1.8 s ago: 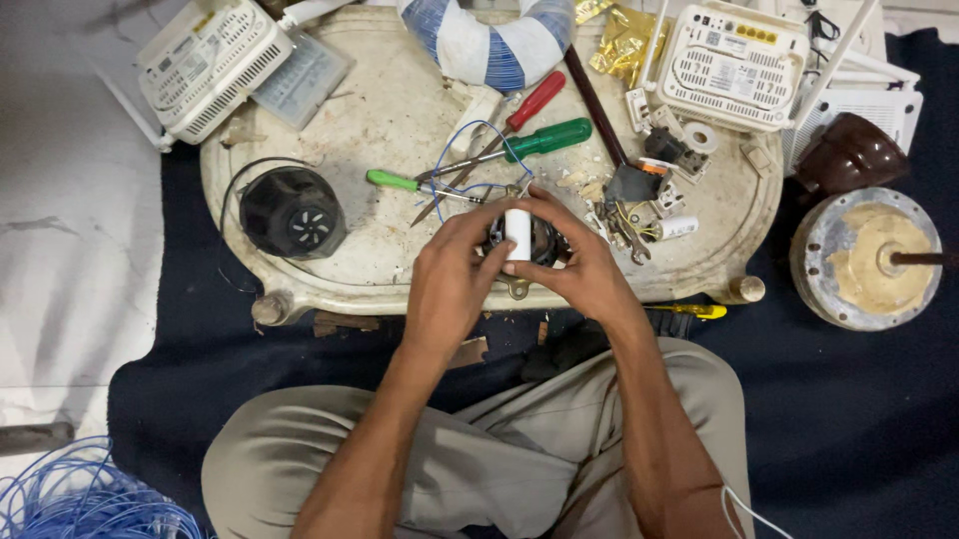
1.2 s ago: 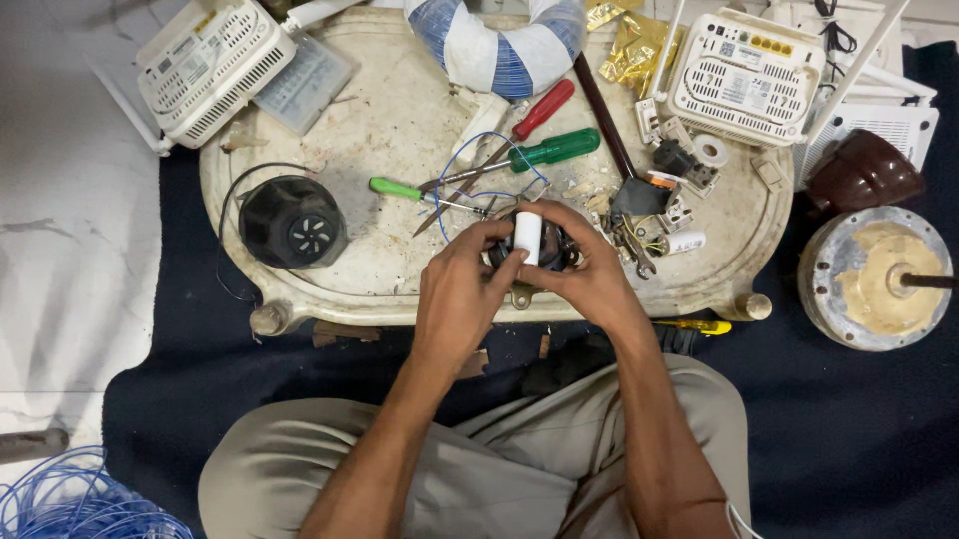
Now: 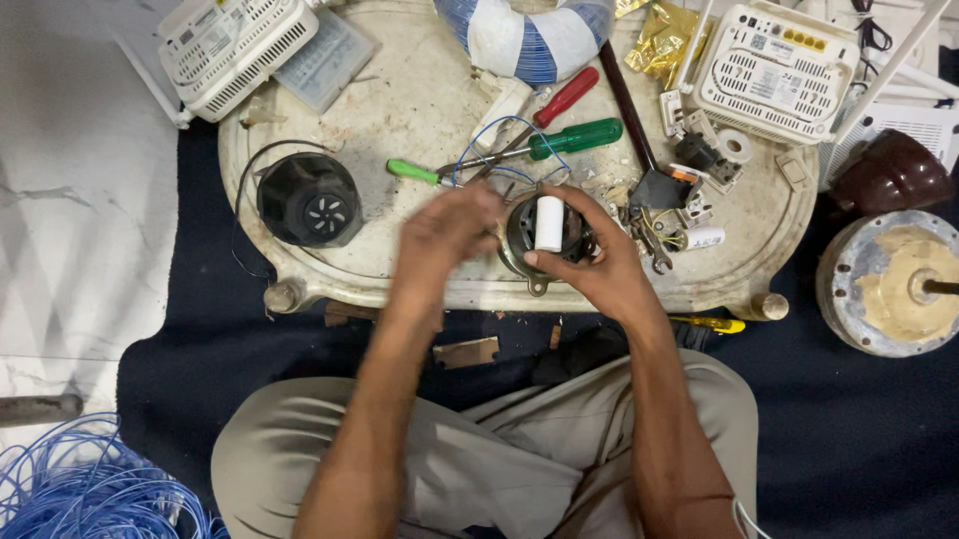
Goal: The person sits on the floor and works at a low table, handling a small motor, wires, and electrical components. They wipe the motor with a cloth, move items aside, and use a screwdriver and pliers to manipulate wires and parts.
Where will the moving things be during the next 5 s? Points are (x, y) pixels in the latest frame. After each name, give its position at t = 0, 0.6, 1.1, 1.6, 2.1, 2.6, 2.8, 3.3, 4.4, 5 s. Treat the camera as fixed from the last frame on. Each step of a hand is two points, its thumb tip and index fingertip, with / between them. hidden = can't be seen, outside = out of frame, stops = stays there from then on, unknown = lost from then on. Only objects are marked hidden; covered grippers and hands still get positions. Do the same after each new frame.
brown wooden strip: (354, 313) (354, 313) (354, 313) (354, 313) hidden hidden hidden (397, 266) (371, 326) (371, 326)
left hand: (480, 202)/(487, 188) (530, 273)/(508, 212) (533, 271)/(508, 205) (510, 268)/(471, 216) (386, 281)/(351, 276) (393, 286)/(357, 278) (382, 286)/(357, 280) (375, 244)/(358, 241) (276, 307)/(285, 275) (258, 273)/(257, 266)
right hand: (528, 263)/(546, 193) (539, 262)/(549, 191) (544, 254)/(553, 187) (533, 257)/(552, 184) (533, 258)/(554, 185) (536, 254)/(564, 183) (533, 252)/(560, 181) (533, 250)/(563, 179) (534, 248)/(563, 183) (535, 235)/(566, 183)

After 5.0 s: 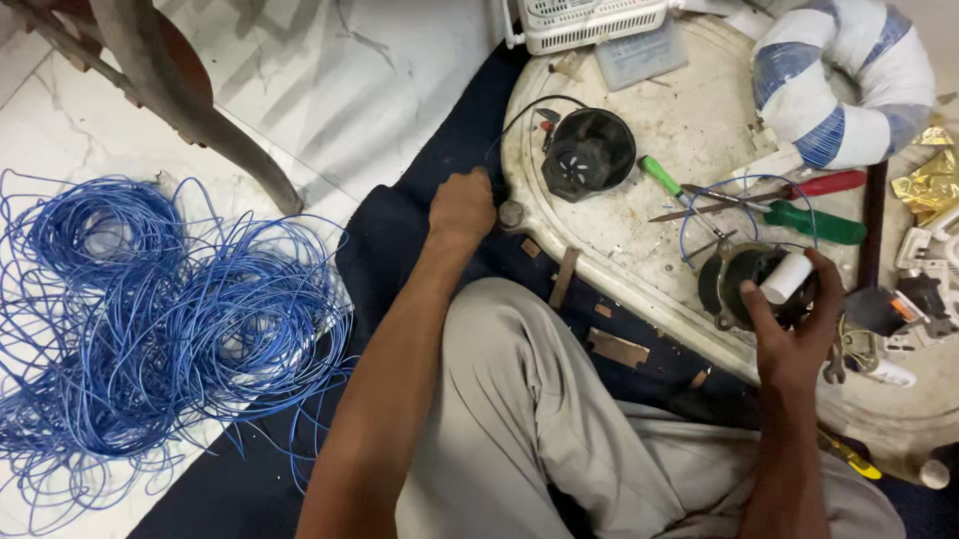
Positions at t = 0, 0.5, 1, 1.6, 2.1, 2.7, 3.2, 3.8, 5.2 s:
small motor with white capacitor: (752, 284) (753, 289) (760, 292) (764, 288) (758, 289) (766, 291) (777, 286) (772, 284) (789, 269)
black motor cover: (587, 153) (587, 153) (587, 153) (671, 62) (649, 219) (634, 222) stops
left hand: (480, 194)/(479, 190) (476, 180)/(484, 185) (497, 144)/(480, 120) (620, 53)/(614, 55) (611, 202)/(605, 198) (810, 219)/(780, 204) (796, 311)/(826, 248) (805, 316)/(830, 242) (844, 351)/(865, 334)
right hand: (746, 289)/(806, 260) (745, 292)/(810, 260) (751, 294)/(816, 261) (752, 288)/(820, 256) (741, 293)/(809, 257) (729, 301)/(814, 253) (734, 313)/(829, 261) (736, 299)/(816, 265) (911, 388)/outside

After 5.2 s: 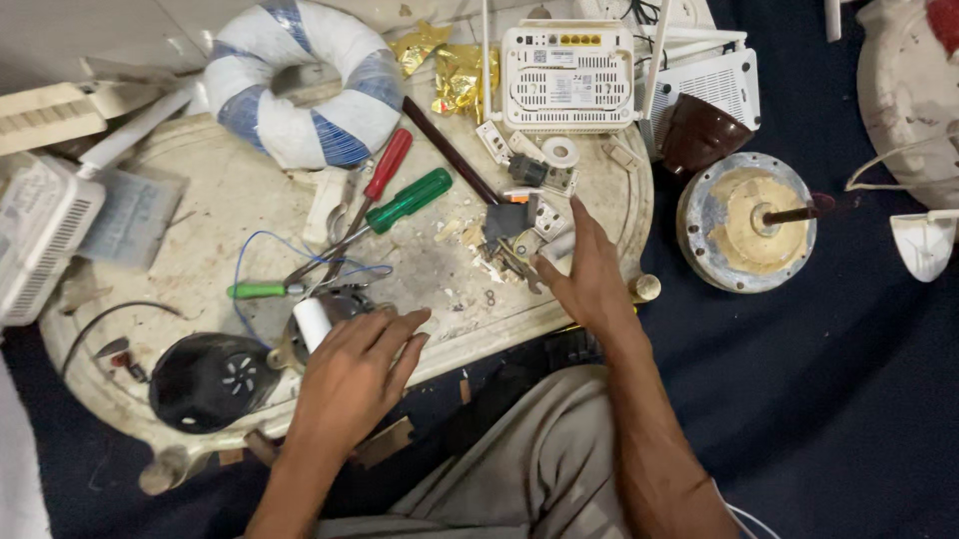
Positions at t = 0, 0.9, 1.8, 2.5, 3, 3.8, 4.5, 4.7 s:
white square socket: (551, 220) (551, 220) (538, 230) (524, 239) (522, 239) (525, 238) stops
orange and white socket: (520, 198) (520, 198) (520, 198) (466, 221) (459, 224) (447, 228) stops
dark cylindrical lamp holder: (527, 169) (527, 169) (527, 169) (527, 169) (527, 169) (577, 220) stops
white cylindrical capacitor: (559, 247) (477, 234) (408, 264) stops
black component with wires: (506, 222) (440, 223) (389, 248) stops
left hand: (422, 342)/(424, 313) (446, 227)/(443, 215) (485, 289)/(490, 271) (457, 219)/(446, 210) (494, 197)/(497, 171) (576, 220)/(568, 201) (524, 176)/(528, 145) (531, 195)/(517, 193)
right hand: (536, 265)/(575, 206) (551, 263)/(549, 245) (539, 259)/(542, 232) (531, 264)/(528, 246) (526, 266)/(523, 247) (548, 252)/(571, 236) (518, 254)/(543, 244) (514, 252)/(538, 240)

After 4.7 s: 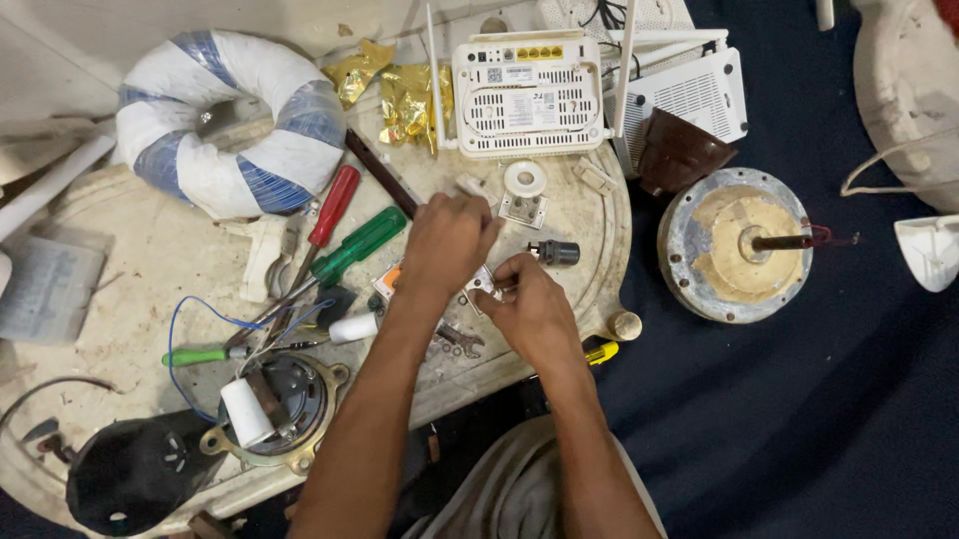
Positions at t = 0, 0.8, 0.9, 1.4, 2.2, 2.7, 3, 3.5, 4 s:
white router with yellow ports: (529, 94) (533, 96) (535, 95) (561, 60) (564, 34) stops
wrapped blue wire coil: (231, 124) (231, 124) (231, 124) (231, 124) (231, 124) (230, 114) (230, 114) (230, 72) (229, 113)
left hand: (495, 228)/(480, 225) (484, 160)/(489, 120) (491, 149)/(491, 117) (528, 116)/(522, 63) (435, 79)/(449, 48) (309, 128)/(267, 95) (334, 152)/(275, 113) (229, 67)/(182, 33) (335, 90)/(301, 24)
right hand: (475, 300)/(503, 282) (461, 306)/(484, 277) (461, 304)/(484, 275) (455, 299)/(479, 269) (451, 302)/(474, 269) (448, 301)/(472, 272) (450, 300)/(474, 271) stops

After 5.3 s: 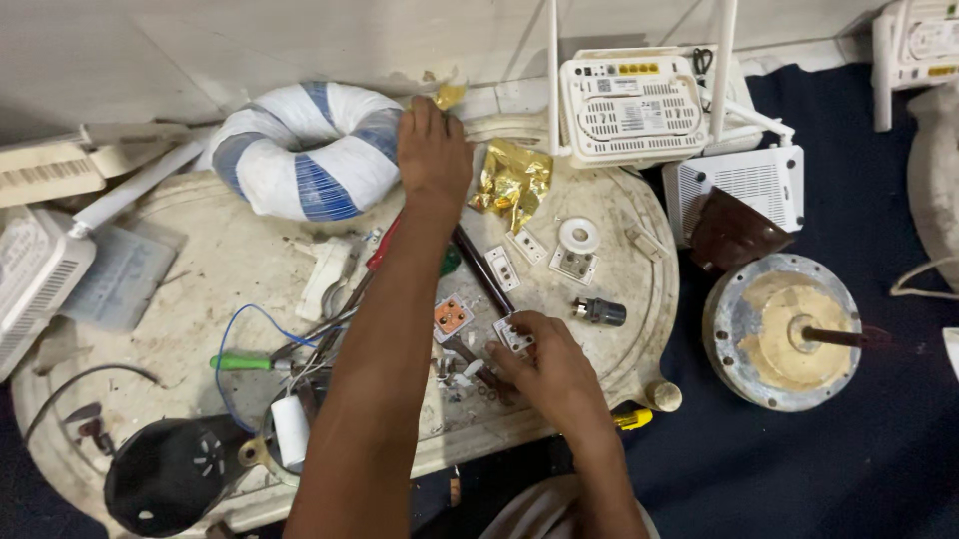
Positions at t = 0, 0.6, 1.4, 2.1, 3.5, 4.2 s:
gold and purple foil wrapper: (447, 96) (487, 124) stops
dark cylindrical lamp holder: (601, 311) (601, 311) (601, 311) (597, 310) (603, 302) (614, 254)
white tape roll: (578, 235) (578, 235) (578, 235) (578, 235) (522, 231) (549, 216)
left hand: (474, 142)/(448, 112) (435, 130)/(435, 108) (514, 199)/(509, 163) (503, 234)/(519, 217) (518, 230)/(509, 230) (547, 245)/(545, 213)
right hand: (493, 347)/(516, 319) (492, 351)/(514, 322) (491, 348)/(514, 317) (553, 334)/(571, 308) (604, 317)/(618, 298) (617, 308)/(641, 281)

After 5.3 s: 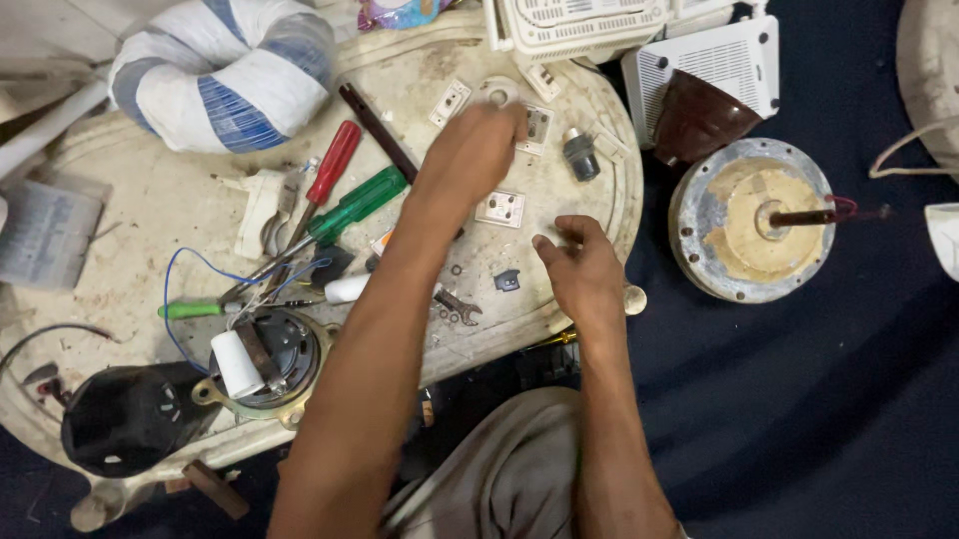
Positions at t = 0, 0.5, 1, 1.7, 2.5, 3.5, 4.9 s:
dark brown pipe: (385, 139) (385, 139) (385, 139) (406, 187) (482, 74) (529, 101) (529, 101)
left hand: (506, 137)/(516, 129) (481, 125)/(495, 95) (570, 141)/(591, 104) (422, 136)/(432, 109) (534, 147)/(544, 116) (484, 301)/(501, 272) (548, 321)/(552, 291)
right hand: (539, 241)/(563, 224) (532, 243)/(556, 225) (538, 241)/(560, 222) (523, 247)/(549, 225) (490, 268)/(510, 222) (555, 272)/(561, 246) (645, 260)/(685, 225)

